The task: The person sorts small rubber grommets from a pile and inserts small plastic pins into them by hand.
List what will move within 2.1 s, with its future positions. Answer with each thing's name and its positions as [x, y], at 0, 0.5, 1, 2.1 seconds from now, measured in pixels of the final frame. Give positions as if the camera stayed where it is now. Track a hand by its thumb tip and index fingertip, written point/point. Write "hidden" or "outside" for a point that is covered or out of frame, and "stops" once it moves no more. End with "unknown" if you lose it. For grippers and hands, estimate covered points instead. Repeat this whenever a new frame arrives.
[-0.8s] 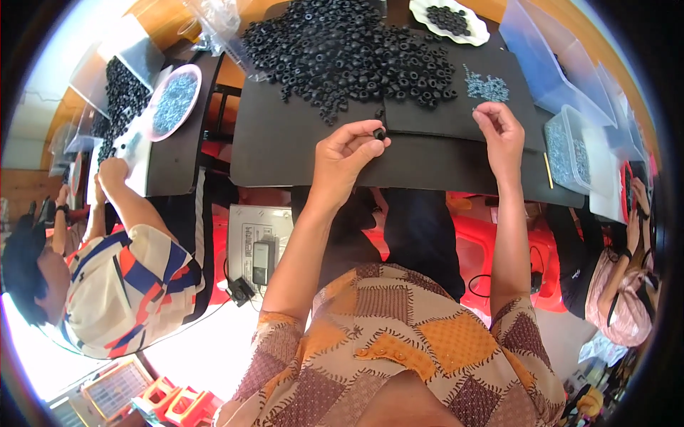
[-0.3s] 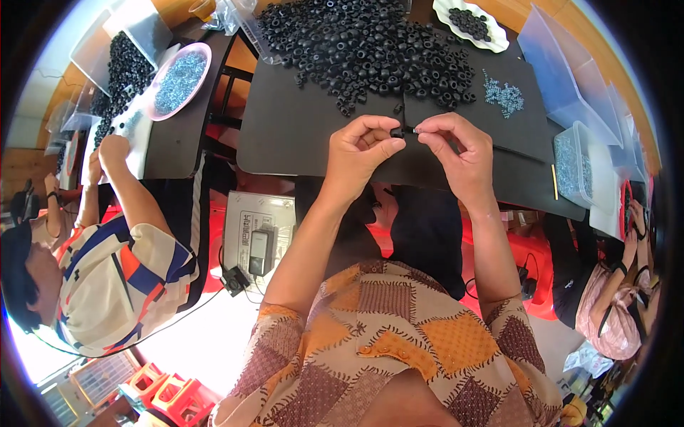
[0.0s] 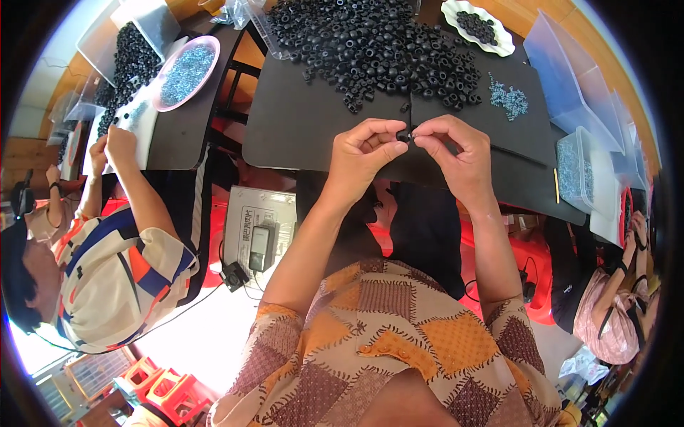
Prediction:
black rubber grommet: [403, 136] [367, 140] [366, 128] [397, 136]
small black plastic pin: [405, 107] [405, 107] [408, 108] [410, 141]
left hand: [401, 148]/[400, 127] [369, 150]/[365, 131] [358, 135]/[360, 116] [398, 146]/[396, 127]
right hand: [420, 139]/[420, 132] [381, 147]/[378, 137] [420, 112]/[419, 101] [416, 146]/[415, 138]

